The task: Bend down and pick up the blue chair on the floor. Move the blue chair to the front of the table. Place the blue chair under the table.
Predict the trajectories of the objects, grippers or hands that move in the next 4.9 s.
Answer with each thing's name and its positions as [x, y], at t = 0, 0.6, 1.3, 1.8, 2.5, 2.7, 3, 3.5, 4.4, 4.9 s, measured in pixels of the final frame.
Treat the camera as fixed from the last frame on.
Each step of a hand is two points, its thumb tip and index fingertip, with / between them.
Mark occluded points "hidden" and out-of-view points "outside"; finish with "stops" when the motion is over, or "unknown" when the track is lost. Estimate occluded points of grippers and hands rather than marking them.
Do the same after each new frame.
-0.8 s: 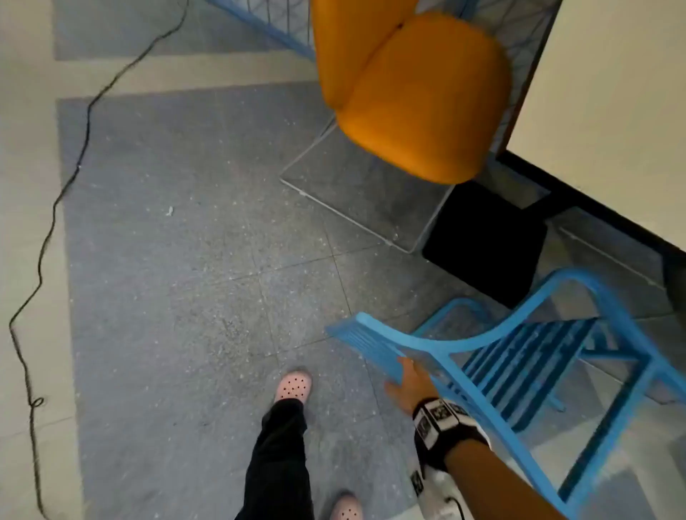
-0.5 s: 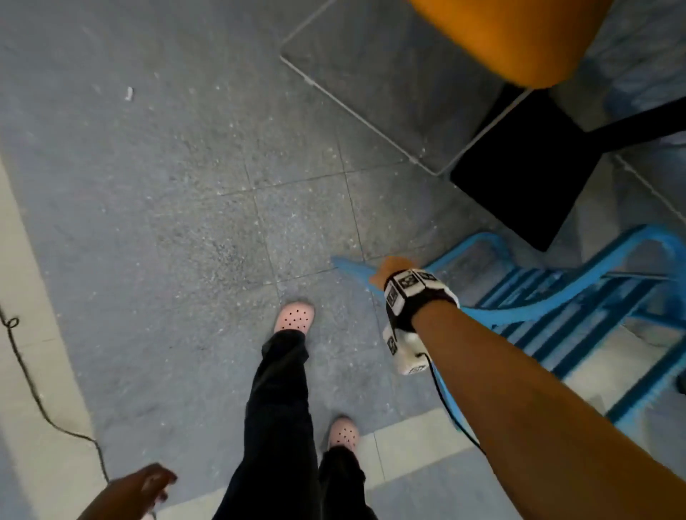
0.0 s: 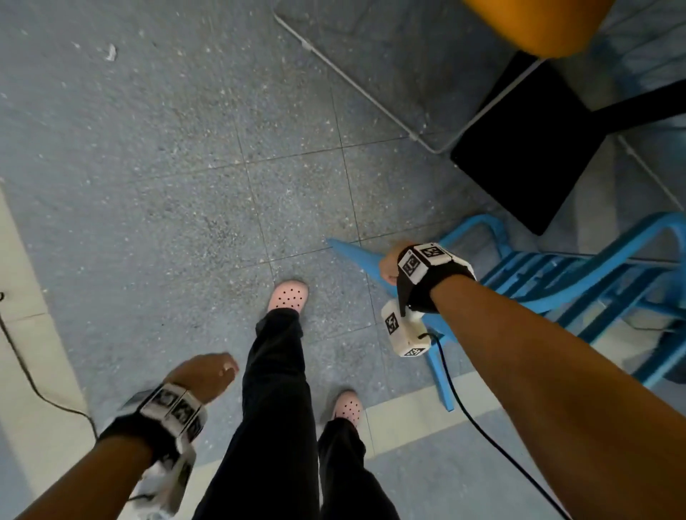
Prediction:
blue slatted chair: [557, 289] outside outside outside outside outside outside outside outside outside
left hand: [233, 370]/[238, 371] [561, 481]/[526, 434] outside outside outside outside outside outside outside outside
right hand: [389, 285]/[395, 278] outside outside outside outside outside outside outside outside outside

